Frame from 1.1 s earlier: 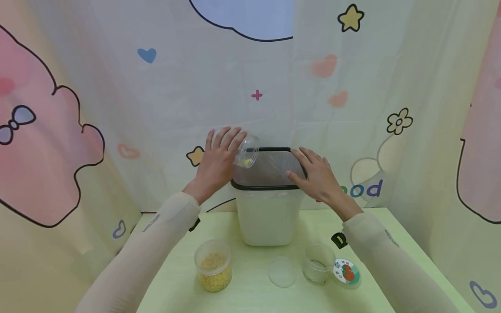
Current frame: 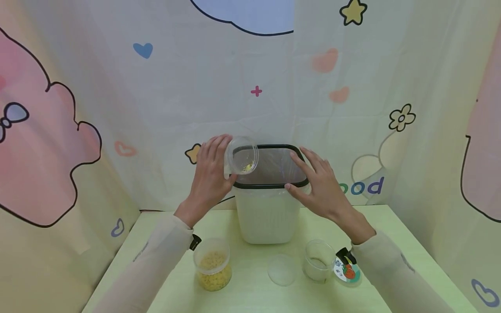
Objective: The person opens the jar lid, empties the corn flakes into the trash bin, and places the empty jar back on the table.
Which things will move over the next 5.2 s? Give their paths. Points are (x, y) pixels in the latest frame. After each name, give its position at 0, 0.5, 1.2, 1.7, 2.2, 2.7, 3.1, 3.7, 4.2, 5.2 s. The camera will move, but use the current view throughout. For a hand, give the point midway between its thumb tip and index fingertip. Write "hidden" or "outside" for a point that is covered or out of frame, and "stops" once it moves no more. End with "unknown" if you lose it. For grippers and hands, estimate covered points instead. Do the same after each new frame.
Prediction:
empty clear plastic jar: (241, 156) (240, 163) (232, 176) (235, 195) (238, 213) (243, 226) (250, 238) (253, 245) (255, 250) (255, 254)
left hand: (237, 156) (238, 162) (233, 176) (238, 194) (241, 210) (247, 222) (253, 233) (254, 240) (256, 244) (255, 247)
right hand: (288, 169) (289, 177) (286, 190) (284, 204) (283, 219) (284, 230) (282, 237) (282, 245) (281, 249) (282, 252)

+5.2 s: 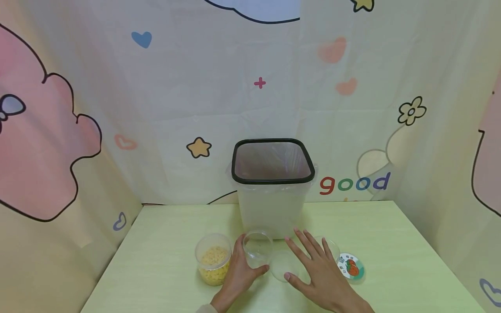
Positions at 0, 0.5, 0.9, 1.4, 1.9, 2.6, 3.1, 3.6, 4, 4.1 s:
left hand: (257, 243) (257, 245) (256, 244) (256, 240) (256, 237) (262, 235) (266, 239) (257, 241) (242, 239) (239, 239)

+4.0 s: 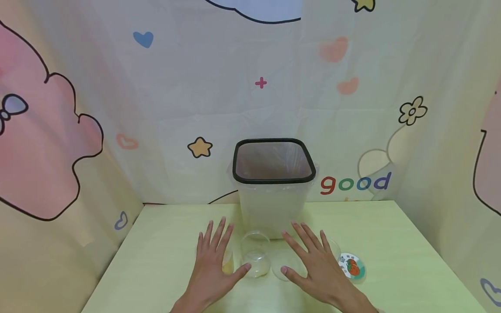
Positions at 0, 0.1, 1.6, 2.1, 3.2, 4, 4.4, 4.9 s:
clear jar of yellow corn flakes: (228, 263) (228, 263) (228, 263) (220, 258) (217, 260) (214, 250) (222, 245) (240, 234)
translucent round screw lid: (212, 251) (212, 251) (212, 251) (217, 247) (216, 248) (217, 240) (225, 236) (243, 226)
left hand: (244, 238) (240, 238) (210, 245) (213, 248) (218, 248) (223, 240) (229, 235) (245, 228)
right hand: (281, 244) (281, 244) (280, 243) (281, 243) (281, 240) (281, 229) (280, 226) unknown

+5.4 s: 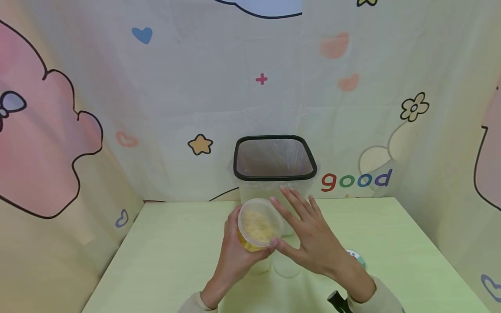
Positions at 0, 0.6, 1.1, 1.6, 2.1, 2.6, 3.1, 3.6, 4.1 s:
clear jar of yellow corn flakes: (257, 230) (268, 228) (273, 227) (274, 230) (274, 230) (272, 230) (269, 231) stops
translucent round screw lid: (260, 222) (275, 221) (278, 221) stops
left hand: (261, 221) (275, 219) (278, 219) (280, 219) (277, 218) (277, 219) (279, 224) (277, 223) (274, 222)
right hand: (272, 216) (266, 214) (264, 212) (269, 210) (269, 211) (266, 215) (266, 221) (264, 226) (275, 208)

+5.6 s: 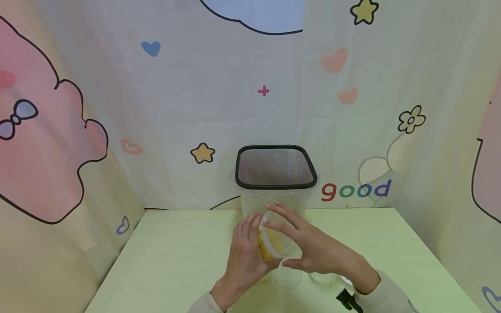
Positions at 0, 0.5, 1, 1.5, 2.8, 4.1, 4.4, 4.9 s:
right hand: (273, 240) (270, 224) (273, 217) (271, 222) (275, 214) (274, 231) (277, 235) (276, 220)

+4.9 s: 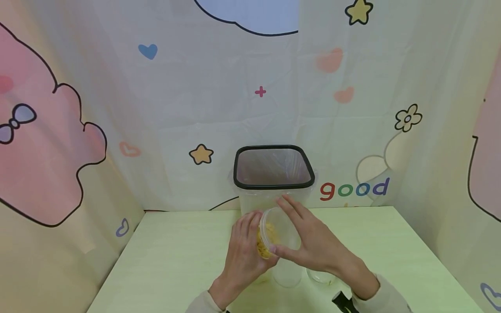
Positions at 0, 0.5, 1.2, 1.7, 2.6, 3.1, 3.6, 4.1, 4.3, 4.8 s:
clear jar of yellow corn flakes: (267, 238) (267, 238) (268, 240) (267, 240) (267, 238) (264, 237) (261, 233) (252, 230) (247, 230) (230, 230)
translucent round screw lid: (280, 232) (280, 231) (281, 236) (280, 235) (280, 231) (281, 230) (289, 227) (293, 231) (290, 240) (281, 250)
left hand: (270, 229) (271, 229) (273, 232) (272, 231) (272, 228) (269, 226) (264, 225) (254, 224) (248, 224) (233, 225)
right hand: (273, 219) (272, 215) (272, 233) (272, 237) (271, 218) (269, 223) (276, 221) (281, 225) (279, 231) (269, 243)

